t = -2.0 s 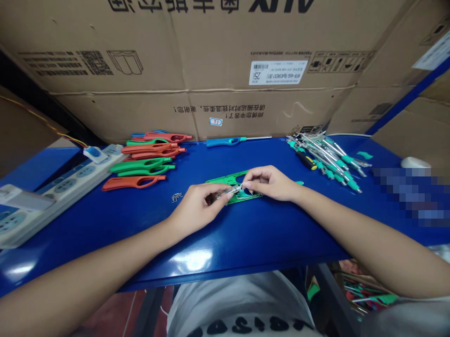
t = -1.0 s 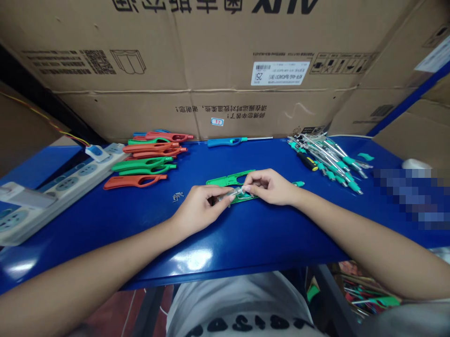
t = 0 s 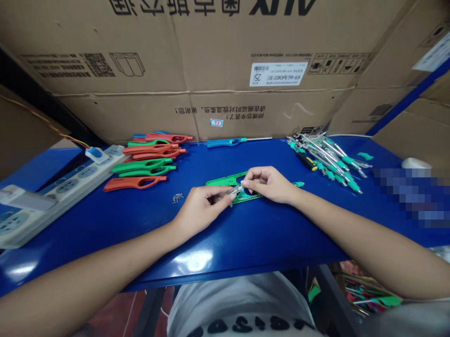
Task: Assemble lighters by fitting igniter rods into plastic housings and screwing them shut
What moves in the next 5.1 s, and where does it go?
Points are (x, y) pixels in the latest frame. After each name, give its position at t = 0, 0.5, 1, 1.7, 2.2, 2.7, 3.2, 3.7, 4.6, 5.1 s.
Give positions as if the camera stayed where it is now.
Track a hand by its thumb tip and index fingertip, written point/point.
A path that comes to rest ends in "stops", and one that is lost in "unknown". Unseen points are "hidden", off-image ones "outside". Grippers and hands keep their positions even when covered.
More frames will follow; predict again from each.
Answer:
green lighter housing half (base): (243, 198) (242, 198) (241, 197) (241, 197) (241, 197) (241, 197) (242, 197) (241, 197) (235, 200) (234, 199)
metal igniter rod assembly with teal fittings: (238, 190) (238, 187) (237, 186) (238, 186) (238, 187) (238, 189) (240, 193) (239, 195) (233, 199) (232, 198)
left hand: (236, 196)/(238, 194) (234, 193)/(237, 191) (235, 192)/(237, 189) (233, 192)/(233, 186) (234, 192)/(235, 189) (234, 193)/(236, 191) (230, 198)/(227, 196) (223, 204)/(227, 202) (225, 205)/(229, 203) (227, 205)/(228, 204)
right hand: (240, 184)/(246, 188) (238, 182)/(246, 186) (237, 182)/(245, 186) (241, 182)/(245, 184) (240, 183)/(245, 186) (238, 186)/(245, 188) (244, 178)/(244, 182) (242, 181)/(243, 185) (244, 204)/(231, 203) (246, 209)/(232, 207)

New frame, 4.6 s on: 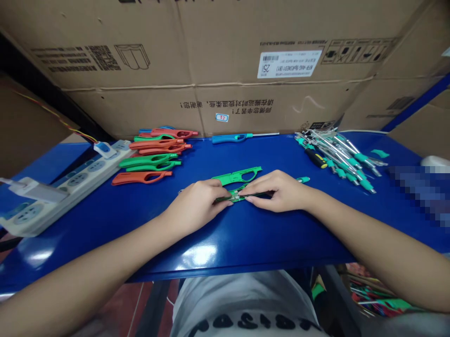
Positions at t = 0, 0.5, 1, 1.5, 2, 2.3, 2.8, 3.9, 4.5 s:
right hand: (250, 201)/(237, 199) (251, 206)/(237, 203) (253, 212)/(236, 203) (253, 211)/(237, 204) (251, 210)/(236, 199) (255, 193)/(248, 191) (250, 199)/(247, 196) (243, 200)/(243, 195) (246, 202)/(241, 194)

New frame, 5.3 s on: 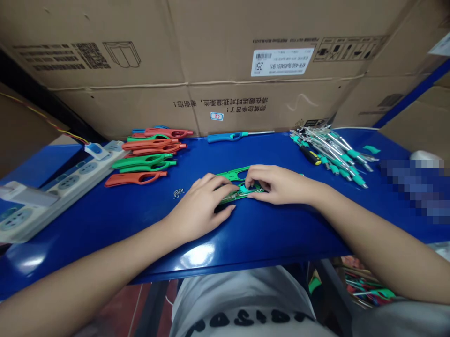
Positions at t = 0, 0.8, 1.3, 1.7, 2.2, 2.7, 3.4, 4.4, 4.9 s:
green lighter housing half (cover): (231, 175) (231, 175) (231, 175) (231, 175) (231, 175) (234, 175) (237, 180) (238, 190) (237, 190)
left hand: (234, 206)/(239, 191) (231, 202)/(243, 195) (231, 203)/(245, 198) (229, 203)/(243, 198) (228, 204)/(243, 199) (228, 202)/(244, 197) (224, 188)/(233, 174) (229, 201)/(229, 190) (223, 199)/(227, 191)
right hand: (252, 195)/(250, 191) (251, 196)/(250, 192) (254, 194)/(249, 191) (256, 190)/(249, 192) (259, 189)/(253, 192) (256, 177)/(248, 177) (251, 175)/(252, 174) (250, 200)/(241, 183) (252, 195)/(242, 185)

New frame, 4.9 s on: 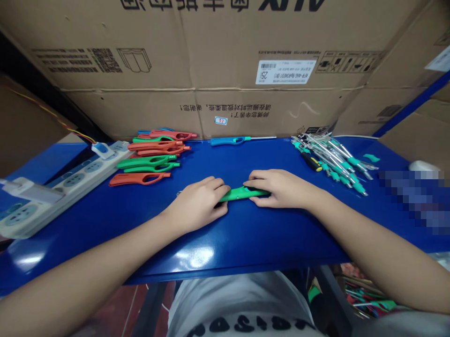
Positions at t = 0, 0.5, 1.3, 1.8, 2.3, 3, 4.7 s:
green lighter housing half (base): (239, 197) (240, 190) (227, 187) (226, 187) (229, 188) (233, 194) (241, 188)
green lighter housing half (cover): (239, 193) (240, 187) (227, 184) (226, 183) (229, 185) (233, 191) (241, 186)
metal igniter rod assembly with teal fittings: hidden hidden (260, 175) (258, 175) (255, 179) hidden (290, 179)
left hand: (225, 202)/(229, 194) (227, 193)/(226, 190) (219, 192)/(223, 180) (227, 192)/(225, 173) (232, 193)/(229, 176) (231, 197)/(231, 184) (224, 192)/(231, 187)
right hand: (253, 198)/(244, 189) (255, 193)/(253, 190) (267, 177)/(261, 163) (266, 177)/(264, 175) (252, 190)/(249, 181) (252, 194)/(251, 190) (300, 159)/(310, 154)

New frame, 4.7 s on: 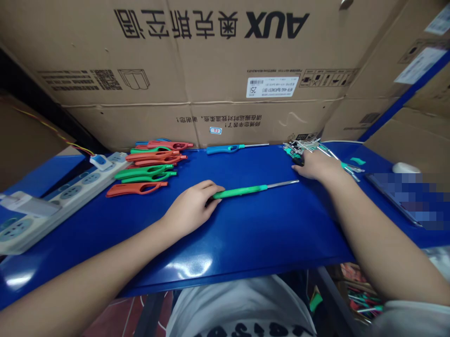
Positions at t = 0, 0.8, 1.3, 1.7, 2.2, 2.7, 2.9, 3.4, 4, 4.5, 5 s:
green lighter housing half (base): (236, 195) (243, 203) (248, 206) (246, 214) (246, 214) (244, 213) (249, 208) (252, 207) stops
green lighter housing half (cover): (236, 192) (243, 200) (247, 204) (245, 211) (245, 211) (244, 210) (249, 205) (252, 204) stops
metal igniter rod assembly with teal fittings: (281, 184) (282, 187) (285, 192) (291, 194) (293, 197) (298, 192) hidden hidden hidden hidden hidden
black and yellow screwdriver: (299, 160) (297, 154) (273, 148) (203, 180) (201, 183) (217, 166) (256, 156) (257, 161) (257, 163) (256, 164) (255, 167)
small metal screw: hidden hidden hidden hidden hidden (188, 187) (228, 185) (230, 194) (232, 195) (231, 197) (235, 204)
left hand: (220, 199)/(227, 193) (227, 212)/(236, 201) (229, 216)/(241, 204) (233, 224)/(243, 211) (234, 224)/(243, 215) (237, 222)/(246, 208) (240, 217)/(243, 200) (237, 205)/(236, 195) (237, 208)/(236, 201) (236, 202)/(235, 203) (238, 207)/(236, 210)
right hand: (292, 165)/(300, 159) (295, 157)/(300, 155) (269, 145)/(269, 145) (212, 171)/(211, 174) (211, 173)/(209, 177) (231, 150)/(228, 159) (263, 130)/(261, 148) (258, 135)/(257, 152) (255, 137)/(255, 156) (255, 138)/(255, 155) (248, 143)/(250, 143)

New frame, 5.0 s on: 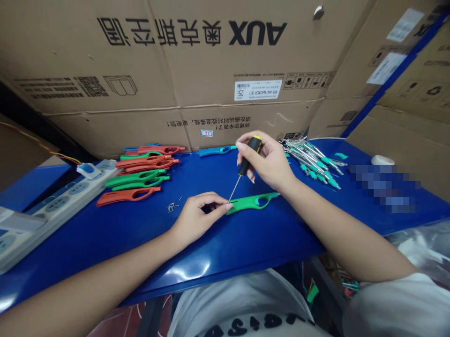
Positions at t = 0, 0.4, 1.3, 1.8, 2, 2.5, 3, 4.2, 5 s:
green lighter housing half (cover): (247, 202) (247, 202) (241, 204) (241, 204) (238, 206) (240, 206) (241, 204) stops
black and yellow screwdriver: (245, 167) (239, 166) (233, 166) (231, 169) (225, 175) (231, 175) stops
left hand: (232, 206)/(231, 209) (234, 209)/(233, 213) (231, 214)/(233, 197) (230, 215)/(233, 202) stops
right hand: (237, 144)/(239, 144) (232, 166)/(229, 135) (228, 177)/(226, 143) (227, 179)/(223, 148) (224, 186)/(215, 155) (219, 186)/(217, 161) (224, 178)/(220, 160) (224, 185)/(217, 162) (229, 169)/(224, 159)

